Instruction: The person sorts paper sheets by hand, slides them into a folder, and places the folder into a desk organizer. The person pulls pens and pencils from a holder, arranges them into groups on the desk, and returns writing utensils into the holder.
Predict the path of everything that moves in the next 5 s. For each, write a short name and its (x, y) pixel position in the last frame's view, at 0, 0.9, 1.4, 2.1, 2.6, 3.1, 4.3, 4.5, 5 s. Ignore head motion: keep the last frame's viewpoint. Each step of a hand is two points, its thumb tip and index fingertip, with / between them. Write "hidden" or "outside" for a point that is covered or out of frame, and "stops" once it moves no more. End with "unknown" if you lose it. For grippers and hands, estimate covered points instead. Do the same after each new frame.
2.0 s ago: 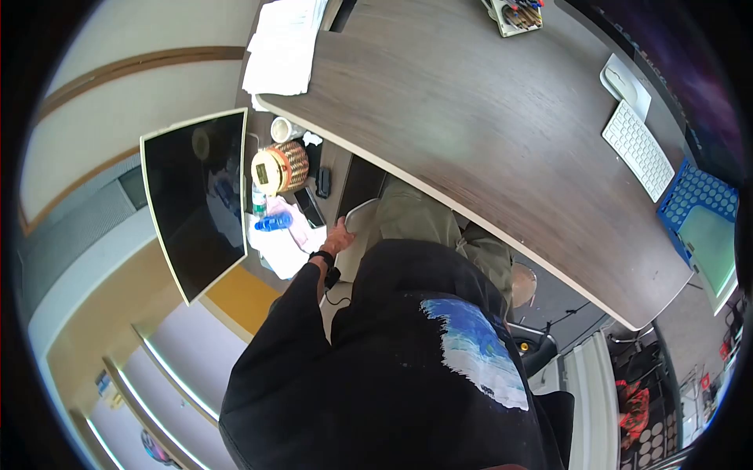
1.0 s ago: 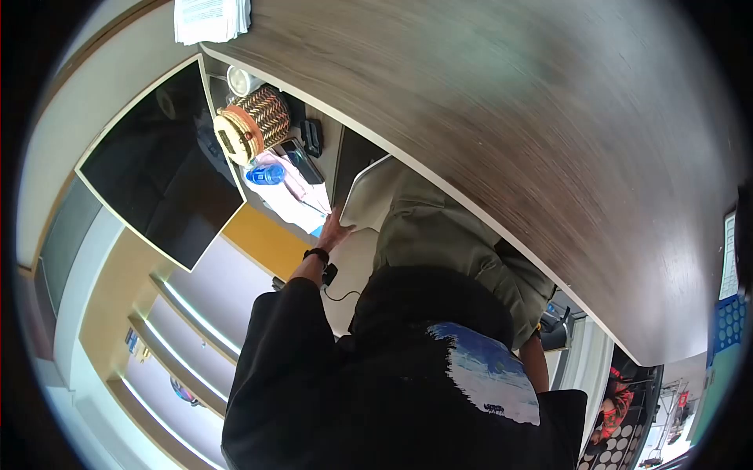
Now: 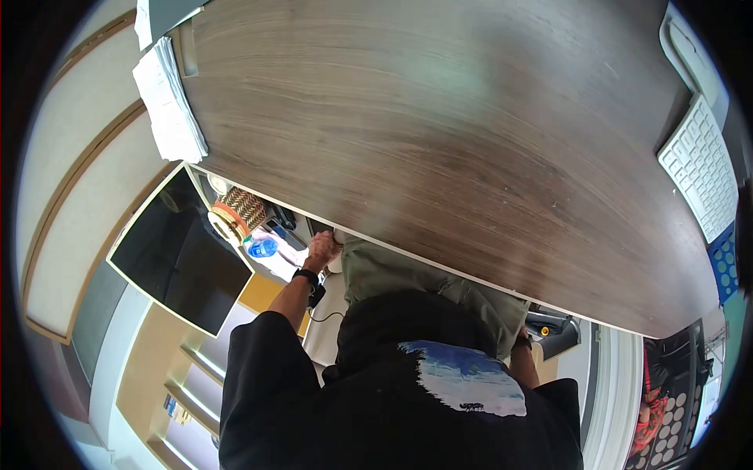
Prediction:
beige office chair: (334, 282) (337, 268) (368, 232) stops
left hand: (343, 243)/(333, 239) (349, 250)/(328, 244) (317, 296)/(313, 287) (278, 212)/(250, 185) (282, 224)/(262, 206) (307, 164)/(351, 111) outside outside outside
right hand: (532, 324)/(541, 313) (518, 280)/(532, 282) (568, 375)/(571, 372) (597, 345)/(640, 340) (584, 348)/(619, 351) (586, 370)/(621, 360) unknown

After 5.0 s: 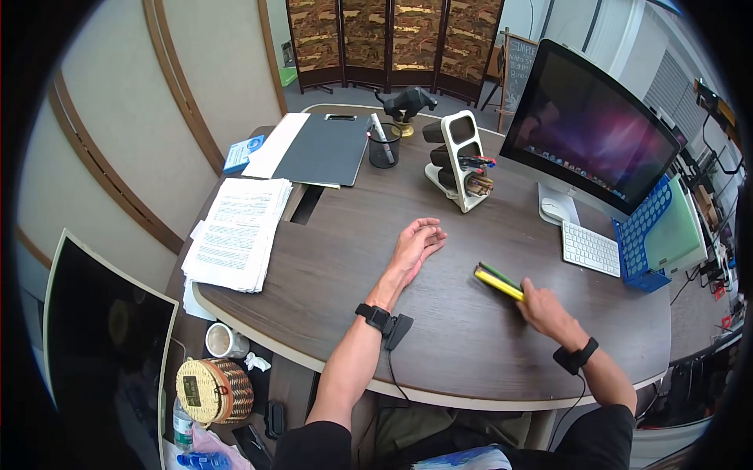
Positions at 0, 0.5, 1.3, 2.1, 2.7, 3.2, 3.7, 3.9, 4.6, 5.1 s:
bunch of yellow, green and black pencils: (499, 282) (491, 292) (493, 299) stops
bunch of ballpoint pens: (475, 162) (475, 162) (469, 162) (526, 204) (508, 268) stops
right hand: (520, 300)/(529, 292) (507, 314)/(522, 295) (474, 175)/(478, 160) (546, 221)/(550, 216) (527, 299)/(524, 264) (481, 208)/(489, 186) (481, 194)/(485, 178) stops

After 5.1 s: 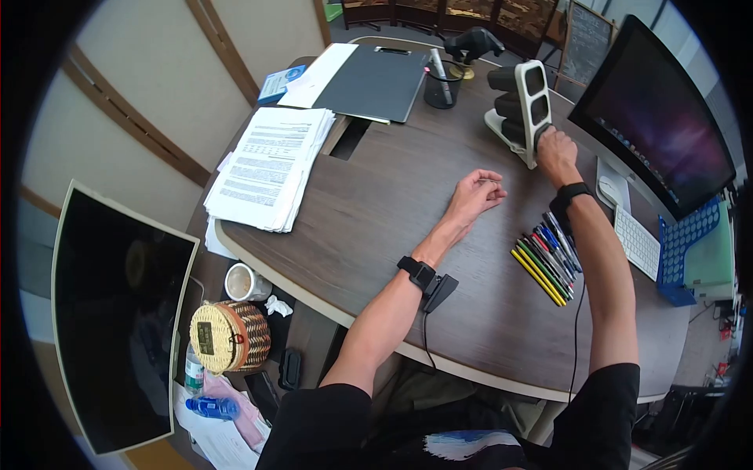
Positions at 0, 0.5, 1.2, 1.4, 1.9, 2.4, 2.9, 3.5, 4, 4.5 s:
bunch of yellow, green and black pencils: (540, 271) (540, 271) (540, 271) (540, 271) (540, 271) (517, 284) (537, 293) (544, 313) (557, 300) (566, 291)
bunch of ballpoint pens: (557, 247) (557, 247) (557, 247) (557, 247) (545, 257) (538, 266) (556, 269) (582, 290) stops
bunch of natural wood pencils: (543, 139) (545, 139) (571, 229) (563, 246) (563, 249) (549, 275) (567, 279) (577, 302) stops
left hand: (497, 183)/(500, 179) (495, 183)/(500, 180) (497, 184)/(500, 180) (498, 185)/(500, 180) (498, 185)/(500, 180) (498, 187)/(501, 182) (508, 197)/(509, 189) (534, 329)/(582, 287) (553, 310)/(586, 263) (566, 308)/(575, 262)
right hand: (544, 147)/(552, 137) (557, 143)/(561, 142) (588, 253)/(595, 243) (585, 266)/(589, 250) (549, 261)/(569, 215) (529, 301)/(549, 249) (548, 289)/(562, 248) (613, 268)/(604, 252) (610, 268)/(603, 258) (608, 269)/(602, 259)

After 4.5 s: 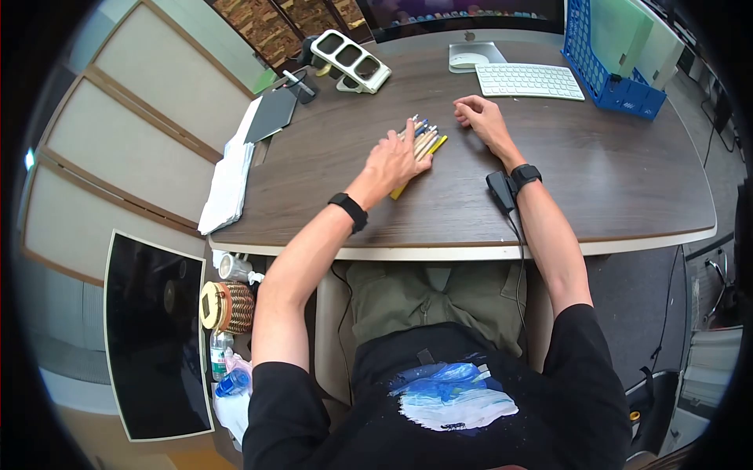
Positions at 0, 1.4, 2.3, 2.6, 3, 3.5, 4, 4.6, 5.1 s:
bunch of yellow, green and black pencils: (431, 149) (407, 159) (423, 147) (409, 147) (393, 161) (413, 153) (426, 157) (394, 150) (411, 164)
bunch of ballpoint pens: (420, 132) (406, 179) (419, 162) (410, 179) (406, 177) (413, 175) (420, 155) (398, 171) (403, 168)
bunch of natural wood pencils: (424, 142) (399, 160) (403, 149) (399, 175) (396, 171) (403, 168) (414, 153) (379, 172) (397, 151)
left hand: (432, 160)/(407, 120) (427, 163)/(383, 130) (416, 174)/(405, 133) (408, 168)/(399, 124) (391, 155)/(378, 141) (422, 187)/(390, 133) (416, 187)/(399, 140) (394, 170)/(369, 155) (417, 160)/(376, 138)

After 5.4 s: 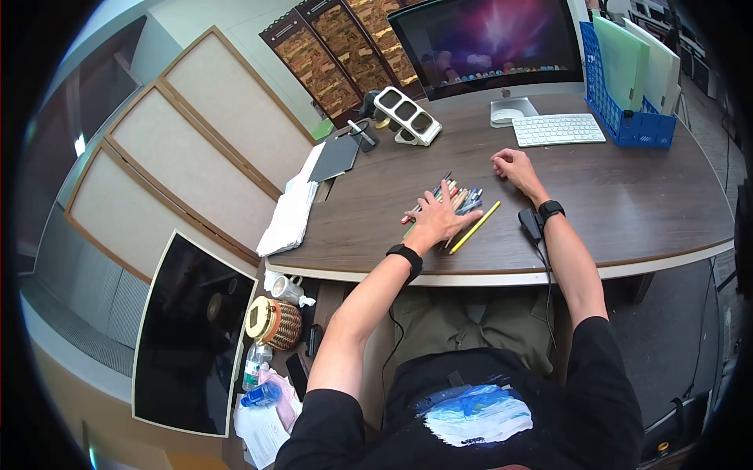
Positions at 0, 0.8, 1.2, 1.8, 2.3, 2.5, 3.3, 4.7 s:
bunch of yellow, green and black pencils: (471, 223) (468, 221) (463, 199) (459, 197) (439, 207) (437, 210) (454, 200) (461, 203)
bunch of ballpoint pens: (464, 203) (472, 208) (464, 194) (462, 192) (444, 198) (446, 199) (451, 196) (460, 191)
bunch of natural wood pencils: (456, 201) (467, 205) (461, 200) (458, 191) (439, 202) (441, 203) (447, 195) (455, 184)
left hand: (480, 214)/(440, 183) (475, 223)/(459, 183) (459, 221)/(454, 182) (453, 216)/(450, 185) (451, 212)/(433, 197) (454, 212)/(431, 192) (456, 225)/(429, 181) (452, 220)/(444, 179)

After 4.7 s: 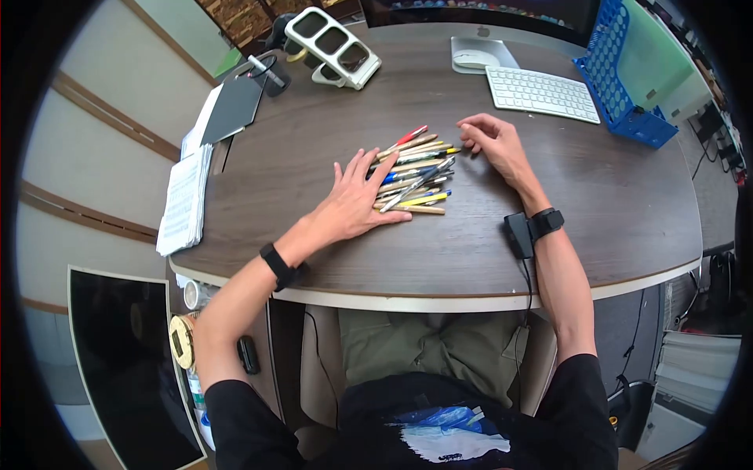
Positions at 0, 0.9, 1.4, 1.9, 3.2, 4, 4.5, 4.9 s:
bunch of yellow, green and black pencils: (421, 195) (406, 198) (398, 202) (402, 193) (396, 161) (386, 157) stops
bunch of ballpoint pens: (418, 174) (405, 174) (401, 176) (405, 171) (412, 140) (404, 145) stops
bunch of natural wood pencils: (411, 162) (406, 165) (403, 169) (408, 162) (412, 134) (406, 151) (397, 155) (399, 154)
left hand: (405, 218)/(393, 153) (403, 224)/(373, 148) (359, 232)/(332, 211) (389, 206)/(354, 211) (379, 154)/(370, 140) (369, 157)/(365, 147) (364, 150)/(366, 144) (364, 147)/(367, 127)
right hand: (463, 127)/(459, 127) (445, 169)/(445, 162) (444, 173)/(453, 171) (445, 175)/(448, 172) (439, 137)/(441, 116) (433, 159)/(441, 150) (427, 167)/(432, 158) (426, 165)/(425, 148)

